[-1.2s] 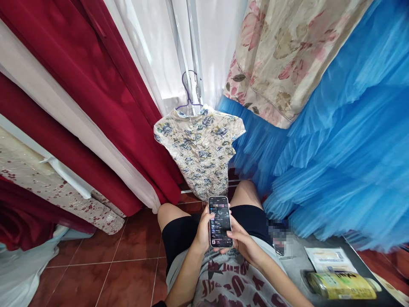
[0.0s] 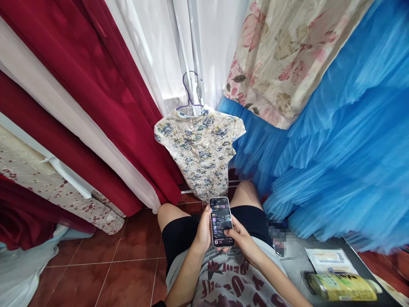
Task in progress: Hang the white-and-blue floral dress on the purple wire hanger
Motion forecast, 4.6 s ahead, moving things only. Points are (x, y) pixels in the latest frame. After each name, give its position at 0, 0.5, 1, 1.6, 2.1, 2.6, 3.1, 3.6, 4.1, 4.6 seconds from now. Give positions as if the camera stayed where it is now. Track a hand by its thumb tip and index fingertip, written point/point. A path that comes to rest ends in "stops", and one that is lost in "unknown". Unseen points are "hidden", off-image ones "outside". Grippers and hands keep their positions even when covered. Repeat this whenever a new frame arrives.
left hand: (212, 207)/(218, 201) (211, 206)/(217, 203) (218, 219)/(218, 203) (215, 213)/(219, 204) (218, 214)/(219, 203) (217, 215)/(219, 205) (214, 214)/(218, 204) (217, 218)/(219, 206) (216, 216)/(220, 206) (219, 218)/(223, 202)
right hand: (222, 230)/(219, 210) (220, 235)/(219, 210) (221, 243)/(219, 211) (222, 242)/(220, 211) (222, 241)/(220, 212) (223, 240)/(219, 212) (223, 239)/(219, 212) (223, 237)/(219, 211) (223, 229)/(219, 211) (226, 222)/(221, 221)

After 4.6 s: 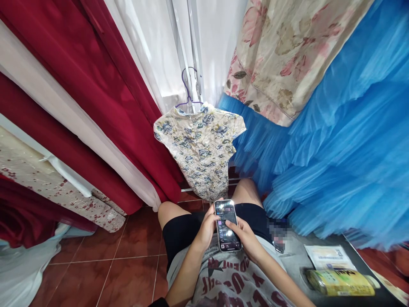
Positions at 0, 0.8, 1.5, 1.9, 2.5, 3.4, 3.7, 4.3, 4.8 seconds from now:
left hand: (219, 216)/(223, 200) (216, 213)/(216, 196) (214, 211)/(214, 196) (216, 214)/(215, 196) (220, 216)/(219, 198) (223, 221)/(225, 203) (220, 214)/(222, 203) unknown

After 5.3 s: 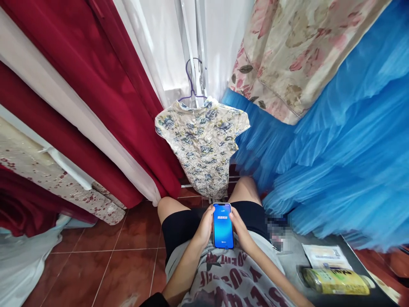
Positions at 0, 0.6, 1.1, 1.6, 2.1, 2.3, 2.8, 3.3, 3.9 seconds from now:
right hand: (230, 213)/(225, 207) (224, 224)/(229, 206) (225, 223)/(227, 207) (227, 237)/(225, 207) (231, 248)/(226, 208) (230, 247)/(227, 207) (227, 246)/(227, 207) (218, 219)/(224, 208) (223, 224)/(225, 210)

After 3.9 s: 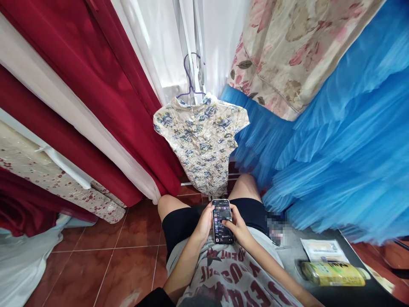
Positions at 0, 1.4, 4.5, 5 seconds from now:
smartphone with light-colored rim: (222, 221) (222, 221) hidden (333, 249)
left hand: (216, 205)/(220, 201) (216, 205)/(220, 202) (185, 202)/(193, 200) (185, 202)/(193, 200)
right hand: (223, 221)/(224, 207) (228, 212)/(225, 206) unknown

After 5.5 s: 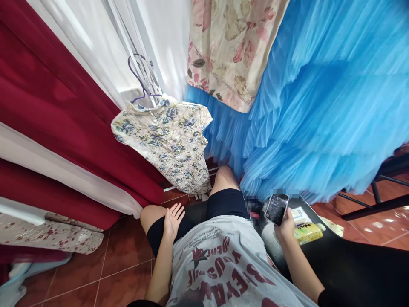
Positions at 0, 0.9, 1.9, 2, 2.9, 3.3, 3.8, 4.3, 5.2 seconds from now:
smartphone with light-colored rim: (285, 209) (259, 196) (255, 197) (255, 196) (256, 198) (271, 199) (277, 209) (273, 205) (277, 215)

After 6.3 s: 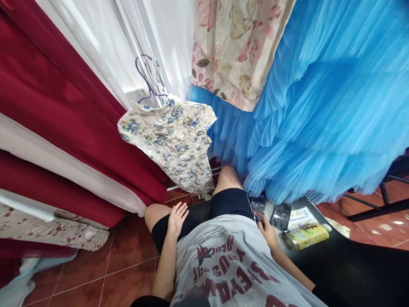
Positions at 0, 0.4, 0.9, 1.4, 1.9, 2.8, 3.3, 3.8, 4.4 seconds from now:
white-and-blue floral dress: (175, 142) (175, 142) (175, 142) (175, 142) (176, 149) (184, 154) (190, 178) (198, 178) (176, 164)
left hand: (175, 206)/(181, 202) (175, 206)/(181, 202) (181, 200)/(185, 200) (158, 135)/(152, 126) (155, 117)/(161, 111) (150, 152)/(145, 157) (187, 150)/(188, 156) (191, 180)/(191, 182) (120, 151)/(115, 152)
right hand: (258, 222)/(256, 215) (256, 228)/(258, 217) (257, 212)/(253, 210) (199, 154)/(195, 153) (152, 108)/(157, 120) (192, 152)/(190, 160) (191, 149)/(181, 157) (193, 157)/(189, 152) (189, 140)/(180, 122)

